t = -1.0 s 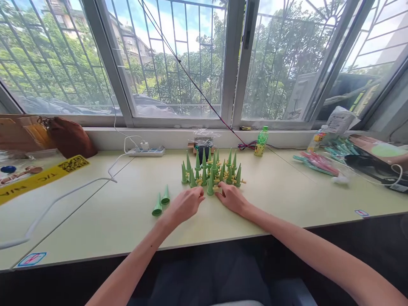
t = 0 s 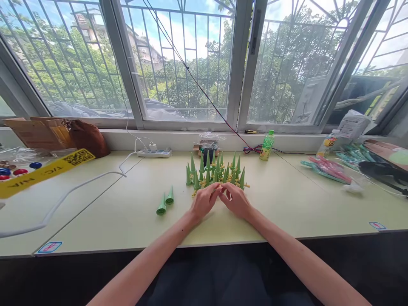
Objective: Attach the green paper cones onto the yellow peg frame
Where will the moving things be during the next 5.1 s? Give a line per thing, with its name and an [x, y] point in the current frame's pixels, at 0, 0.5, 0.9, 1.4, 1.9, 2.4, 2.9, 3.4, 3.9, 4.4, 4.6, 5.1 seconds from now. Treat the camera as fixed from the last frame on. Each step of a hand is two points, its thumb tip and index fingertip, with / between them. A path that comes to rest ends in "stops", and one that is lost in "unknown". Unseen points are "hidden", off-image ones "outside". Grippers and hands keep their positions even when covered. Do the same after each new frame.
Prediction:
left hand: [219, 189]/[222, 185] [216, 186]/[216, 181] [212, 182]/[211, 180] [219, 188]/[216, 189] [212, 183]/[213, 185] [215, 184]/[215, 186] [216, 185]/[217, 187] [218, 185]/[216, 190] stops
right hand: [220, 193]/[219, 191] [224, 187]/[224, 190] [227, 183]/[227, 188] [225, 186]/[226, 188] [223, 190]/[226, 195] [223, 190]/[224, 194] [222, 192]/[222, 191] [222, 191]/[222, 192] [222, 192]/[222, 193] [222, 191]/[224, 197] stops

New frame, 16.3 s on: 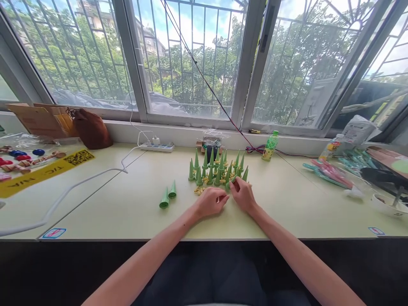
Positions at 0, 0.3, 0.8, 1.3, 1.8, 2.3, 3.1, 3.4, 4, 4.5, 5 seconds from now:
green paper cone: [173, 190] [173, 190] [173, 190] [174, 186] [178, 179] [201, 177] [202, 184] [201, 183] [201, 182] [202, 185] [201, 186]
yellow twist tie: hidden hidden hidden hidden hidden [206, 189] [204, 194] [205, 194] [209, 181] stops
left hand: [228, 198]/[224, 204] [228, 201]/[223, 208] [211, 185]/[207, 192] [182, 186]/[178, 187] [181, 180]/[181, 180] [205, 177]/[202, 179] [204, 176]/[201, 179] [202, 175]/[201, 178] [202, 174]/[204, 174] [205, 176]/[200, 179] [207, 178]/[197, 182]
right hand: [231, 183]/[235, 189] [230, 183]/[233, 188] [230, 185]/[232, 175] [226, 191]/[225, 192] [224, 194]/[222, 195] [210, 192]/[206, 191] [208, 196]/[206, 195] [207, 195]/[209, 196] [212, 182]/[213, 185] stops

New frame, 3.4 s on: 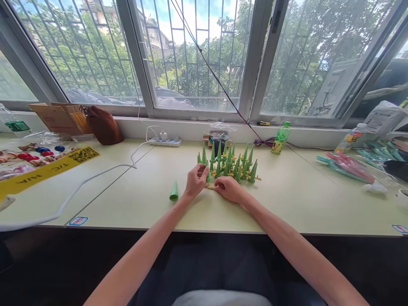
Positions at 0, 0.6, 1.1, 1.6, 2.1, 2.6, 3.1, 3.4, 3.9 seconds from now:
yellow twist tie: [212, 187] [217, 174] [216, 174] [215, 175] [214, 179] [213, 178] [212, 179] [212, 181] [213, 177]
left hand: [210, 168]/[208, 171] [209, 167]/[211, 167] [213, 169]/[207, 172] [214, 171]/[204, 175] [215, 173]/[201, 177] [217, 174]/[203, 178] [215, 173]/[203, 178] [215, 172]/[204, 178] [213, 169]/[208, 178]
right hand: [215, 188]/[217, 189] [219, 175]/[221, 178] [220, 174]/[221, 178] [219, 176]/[220, 180] [217, 181]/[220, 187] [216, 180]/[219, 187] [213, 183]/[214, 182] [211, 186]/[214, 185] [212, 183]/[211, 180]

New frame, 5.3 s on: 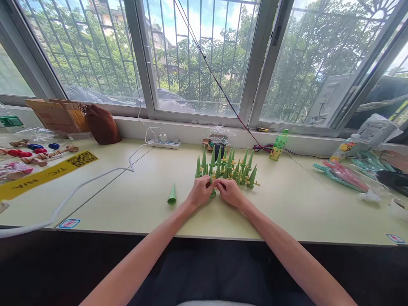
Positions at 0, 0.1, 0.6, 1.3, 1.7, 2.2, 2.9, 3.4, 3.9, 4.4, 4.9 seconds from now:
green paper cone: [212, 190] [213, 189] [216, 180] [217, 184] [218, 184] [217, 188] [219, 181] stops
yellow twist tie: [214, 182] [213, 181] [216, 176] [218, 178] [218, 177] [217, 177] [220, 172] [219, 174] [220, 176] [220, 180] [220, 179]
left hand: [219, 180]/[210, 190] [219, 180]/[210, 190] [209, 170]/[213, 180] [220, 179]/[217, 180] [220, 182]/[216, 177] [221, 185]/[216, 179] [222, 182]/[217, 175] [213, 172]/[219, 195] [216, 174]/[219, 193] [220, 182]/[215, 190] [221, 185]/[214, 190]
right hand: [218, 183]/[220, 191] [217, 182]/[220, 190] [222, 175]/[225, 184] [221, 176]/[222, 181] [221, 177]/[222, 182] [221, 176]/[223, 183] [225, 172]/[226, 180] [224, 176]/[223, 182] [224, 176]/[224, 182] stops

